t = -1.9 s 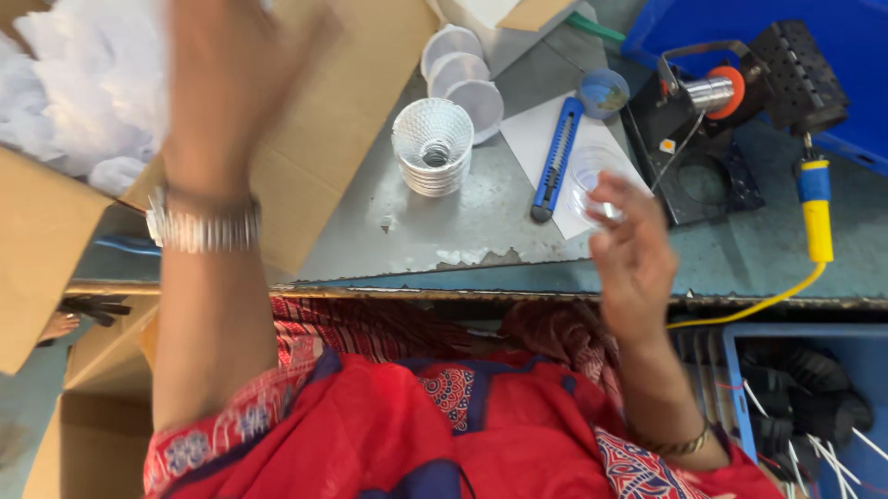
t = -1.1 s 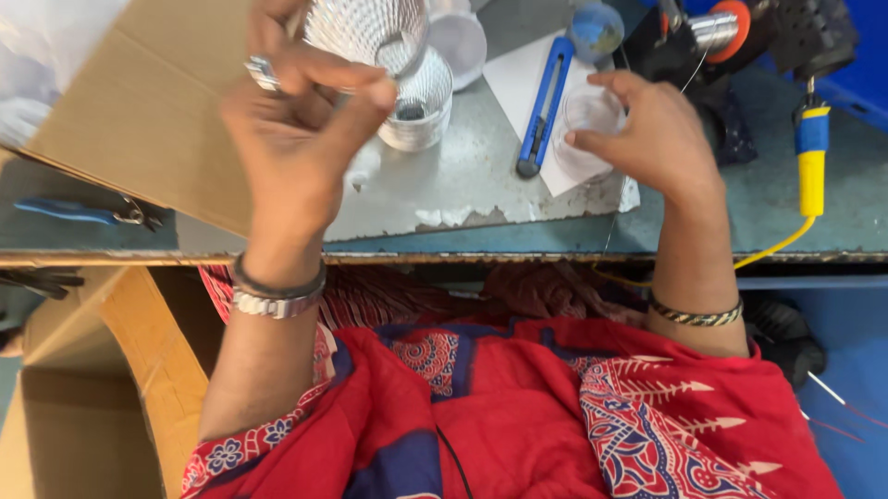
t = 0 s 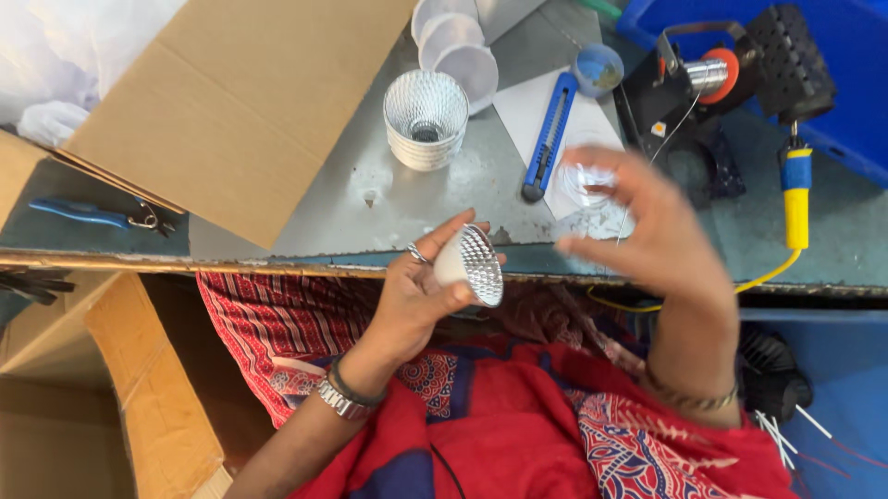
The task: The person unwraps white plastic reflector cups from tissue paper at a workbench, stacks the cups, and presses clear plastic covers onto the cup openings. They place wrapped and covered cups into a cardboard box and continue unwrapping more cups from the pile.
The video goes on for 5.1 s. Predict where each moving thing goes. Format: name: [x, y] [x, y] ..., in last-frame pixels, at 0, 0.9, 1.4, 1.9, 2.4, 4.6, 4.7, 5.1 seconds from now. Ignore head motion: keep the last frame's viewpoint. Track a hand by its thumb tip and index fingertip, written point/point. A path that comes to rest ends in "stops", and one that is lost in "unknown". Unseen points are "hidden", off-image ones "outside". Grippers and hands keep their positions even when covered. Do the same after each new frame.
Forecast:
white reflector cup: [468, 265] [480, 265] [481, 266] [484, 271] [498, 256] hidden hidden hidden
clear round plastic cover: [588, 201] [507, 264] [505, 265] [508, 273] [521, 264] hidden hidden hidden
left hand: [468, 289]/[470, 215] [490, 297]/[486, 224] [490, 297]/[489, 230] [492, 303]/[495, 245] [512, 289]/[515, 214] unknown
right hand: [566, 240]/[573, 164] [510, 313]/[508, 234] [506, 317]/[503, 238] [511, 324]/[509, 243] [523, 301]/[529, 223] [547, 222]/[526, 176] [553, 196]/[553, 155] [582, 181]/[590, 133]

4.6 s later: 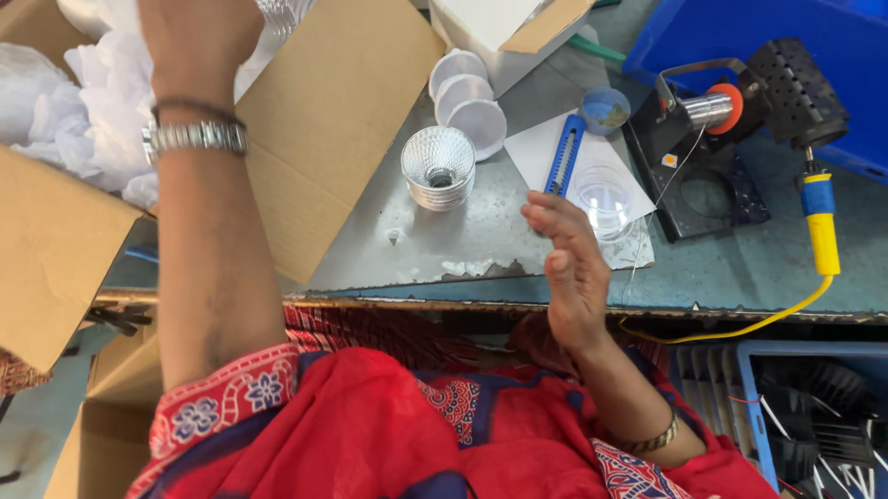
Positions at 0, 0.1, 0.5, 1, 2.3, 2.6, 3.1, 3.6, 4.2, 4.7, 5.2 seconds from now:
white reflector cup: [437, 159] [437, 159] [438, 160] [439, 142] [500, 330] [501, 332] [502, 333] [517, 287] [525, 256] [525, 235] hidden
clear round plastic cover: [604, 198] [604, 198] [607, 201] [610, 182] [518, 332] [520, 334] [522, 337] [532, 289] [532, 260] [531, 245] hidden
right hand: [555, 254]/[536, 211] [562, 229]/[561, 192] [598, 213]/[603, 168] [596, 200]/[603, 148] [524, 378]/[503, 299] [525, 381]/[503, 297] [527, 383]/[505, 303] [528, 323]/[508, 265] [549, 237]/[529, 224] [578, 248]/[554, 189] [621, 175]/[636, 152]

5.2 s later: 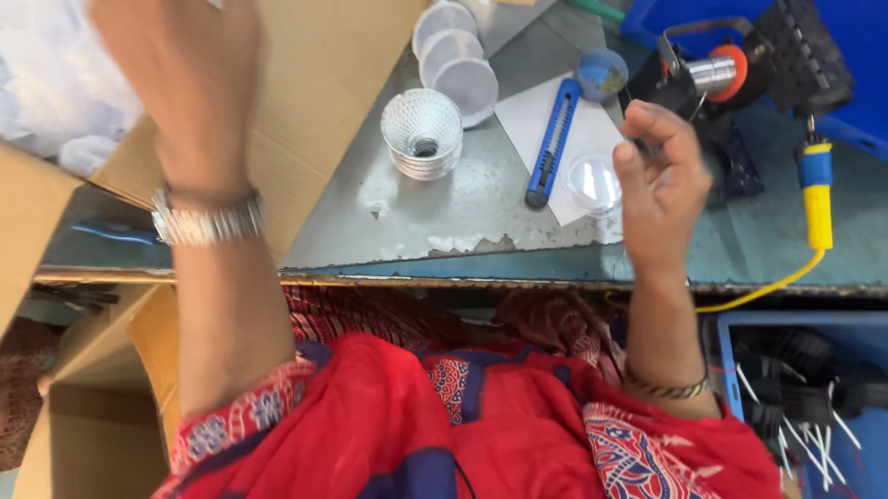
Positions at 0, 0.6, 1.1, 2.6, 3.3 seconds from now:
white reflector cup: [422, 128] [423, 126] [422, 120] [479, 286] [483, 289]
clear round plastic cover: [594, 182] [589, 168] [609, 145] [505, 286] [506, 291]
left hand: outside/[204, 12] [445, 167]/[430, 158] [448, 152]/[424, 149] [496, 314]/[493, 243] [498, 322]/[496, 247]
right hand: [619, 144]/[634, 119] [578, 199]/[590, 129] [593, 171]/[620, 107] [516, 329]/[502, 247] [513, 331]/[501, 253]

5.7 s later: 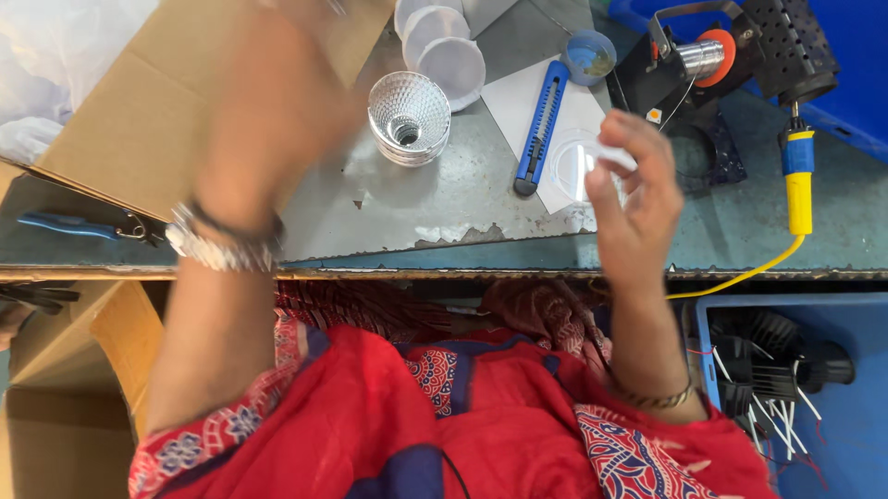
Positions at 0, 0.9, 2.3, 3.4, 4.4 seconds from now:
white reflector cup: [408, 114] [399, 123] [472, 281] [489, 267] [484, 264]
clear round plastic cover: [584, 168] [583, 162] [496, 280] [496, 273] [484, 279]
right hand: [587, 175]/[600, 134] [575, 189]/[586, 124] [506, 328]/[488, 246] [492, 307]/[493, 259] [519, 276]/[496, 233]

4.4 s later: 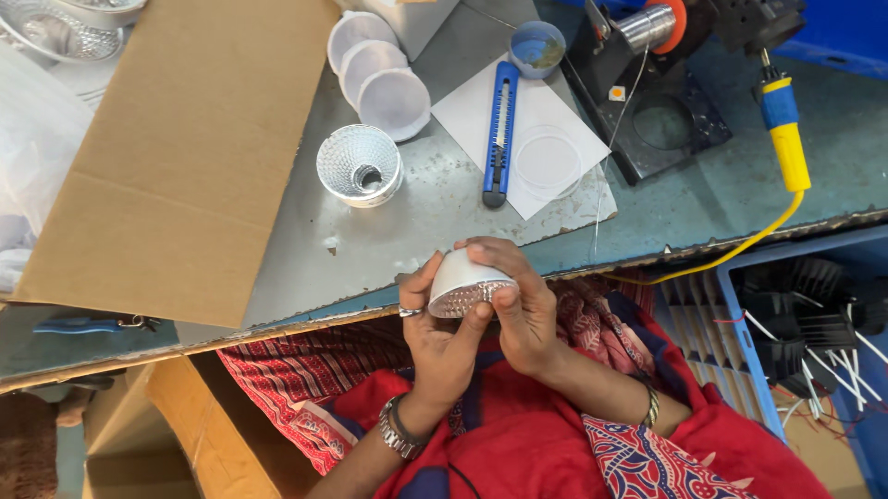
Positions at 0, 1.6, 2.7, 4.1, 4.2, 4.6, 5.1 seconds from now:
white reflector cup: [359, 164] [359, 164] [347, 196] [455, 281] [455, 281] [456, 284] [460, 272]
clear round plastic cover: [547, 162] [547, 162] [549, 168] [485, 281] [484, 281] [483, 284] [488, 273]
left hand: [485, 309]/[442, 262] [248, 75]/[206, 32] [369, 248]/[319, 177] [462, 293]/[474, 230] [460, 292]/[475, 230] [457, 290]/[475, 232] [463, 276]/[476, 220]
right hand: [503, 291]/[475, 248] [552, 171]/[559, 132] [547, 217]/[562, 129] [494, 326]/[478, 253] [493, 326]/[479, 254] [490, 325]/[477, 257] [489, 318]/[482, 245]

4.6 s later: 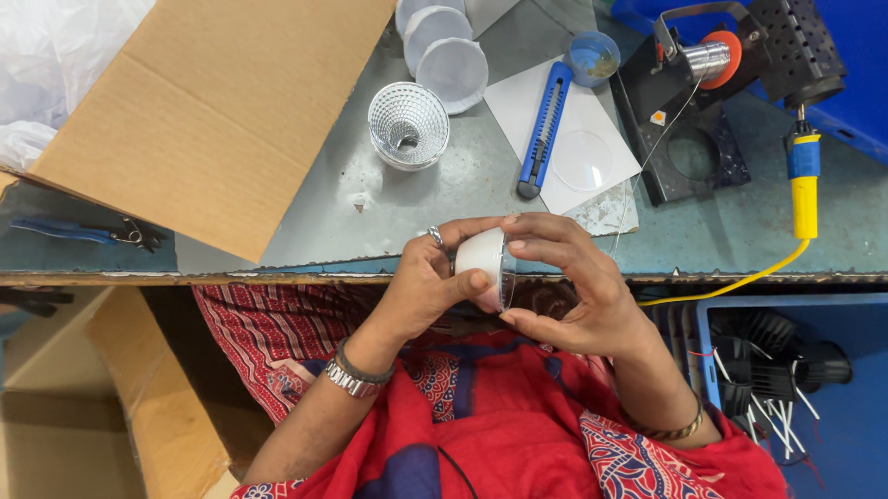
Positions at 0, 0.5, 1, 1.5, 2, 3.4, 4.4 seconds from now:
white reflector cup: [481, 269] [489, 257] [512, 227] [510, 268] [496, 251] hidden hidden
clear round plastic cover: [506, 274] [512, 265] [523, 237] [514, 276] [498, 261] hidden hidden
white reflector cup: [408, 125] [408, 125] [408, 125] [408, 125] [408, 125] [408, 125] [455, 251]
clear round plastic cover: [581, 159] [581, 159] [581, 159] [581, 159] [581, 159] hidden [519, 252]
left hand: [483, 275]/[500, 225] [492, 262]/[505, 212] [522, 248]/[513, 186] [510, 283]/[502, 239] [504, 269]/[474, 219] outside [407, 257]/[413, 244]
right hand: [505, 316]/[512, 245] [507, 308]/[522, 234] [520, 273]/[524, 232] [530, 269]/[506, 240] [533, 257]/[509, 215] [581, 162]/[595, 127] [533, 302]/[524, 208]

